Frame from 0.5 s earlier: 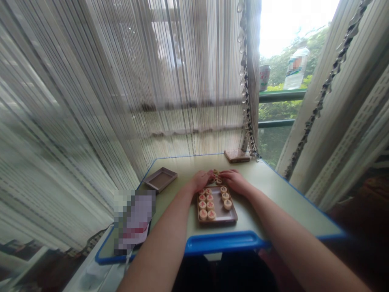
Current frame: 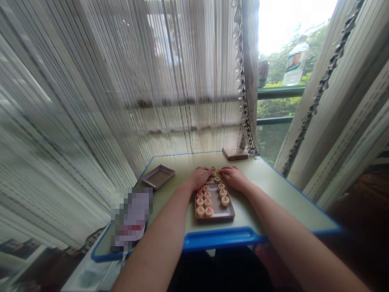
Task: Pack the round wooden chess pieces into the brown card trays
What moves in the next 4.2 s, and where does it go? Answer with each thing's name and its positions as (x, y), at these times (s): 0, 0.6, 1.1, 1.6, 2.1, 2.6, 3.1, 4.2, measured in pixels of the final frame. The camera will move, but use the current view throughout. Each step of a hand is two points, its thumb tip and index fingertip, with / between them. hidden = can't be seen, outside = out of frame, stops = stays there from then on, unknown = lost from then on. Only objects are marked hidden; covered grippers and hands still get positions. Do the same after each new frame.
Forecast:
left hand: (212, 169)/(215, 176) (212, 168)/(213, 175) (212, 170)/(213, 179) (211, 172)/(210, 177) (206, 178)/(212, 179) (202, 176)/(209, 175) (200, 176)/(206, 174) (200, 174)/(207, 172)
right hand: (223, 173)/(219, 173) (227, 172)/(223, 171) (224, 178)/(222, 178) (227, 178)/(225, 172) (227, 177)/(226, 174) (227, 178)/(226, 174) (231, 176)/(228, 172) (221, 170)/(218, 168)

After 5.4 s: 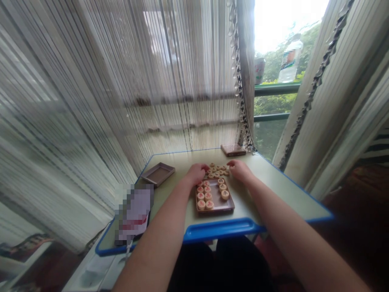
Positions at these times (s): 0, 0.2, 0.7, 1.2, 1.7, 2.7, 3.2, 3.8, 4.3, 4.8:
round wooden chess piece: hidden hidden hidden hidden hidden (225, 170) (224, 171) (218, 171) (215, 181) (214, 185)
round wooden chess piece: hidden hidden hidden (230, 171) (231, 181) (232, 183) (232, 183) hidden hidden hidden
right hand: (231, 166)/(226, 165) (230, 169)/(227, 167) (220, 174)/(221, 171) (230, 172)/(231, 170) (232, 182)/(232, 178) (227, 173)/(227, 172) (224, 172)/(225, 172) (218, 172)/(219, 171) (216, 184)/(214, 179) (214, 186)/(213, 184)

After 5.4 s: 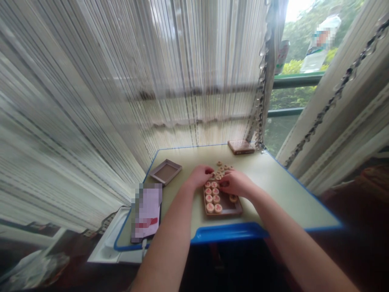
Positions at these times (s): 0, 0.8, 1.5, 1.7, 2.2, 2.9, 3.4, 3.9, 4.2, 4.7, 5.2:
round wooden chess piece: hidden (213, 175) (219, 172) (221, 174) (224, 181) (223, 184) hidden hidden hidden hidden hidden
round wooden chess piece: hidden hidden hidden hidden hidden hidden hidden (242, 187) (242, 188) (237, 190) (233, 193)
left hand: (213, 176)/(215, 173) (214, 175)/(216, 173) (219, 173)/(218, 169) (221, 176)/(220, 172) (215, 175)/(216, 173) (222, 179)/(226, 177) (230, 187)/(233, 186) (233, 192)/(235, 189) (235, 192)/(235, 189) (231, 180)/(230, 176) (233, 187)/(233, 184)
right hand: (221, 187)/(220, 186) (221, 180)/(220, 181) (222, 175)/(218, 169) (222, 176)/(219, 173) (223, 186)/(223, 183) (235, 189)/(234, 186) (233, 199)/(236, 195) (243, 189)/(245, 187) (241, 190)/(244, 188) (237, 193)/(240, 189) (233, 198)/(236, 193)

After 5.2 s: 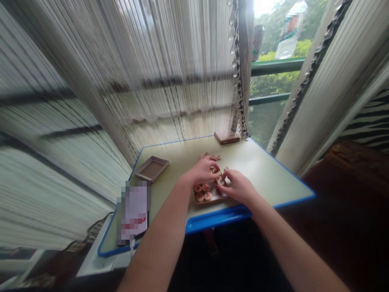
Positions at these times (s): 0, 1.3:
right hand: (221, 186)/(223, 181) (217, 168)/(217, 169)

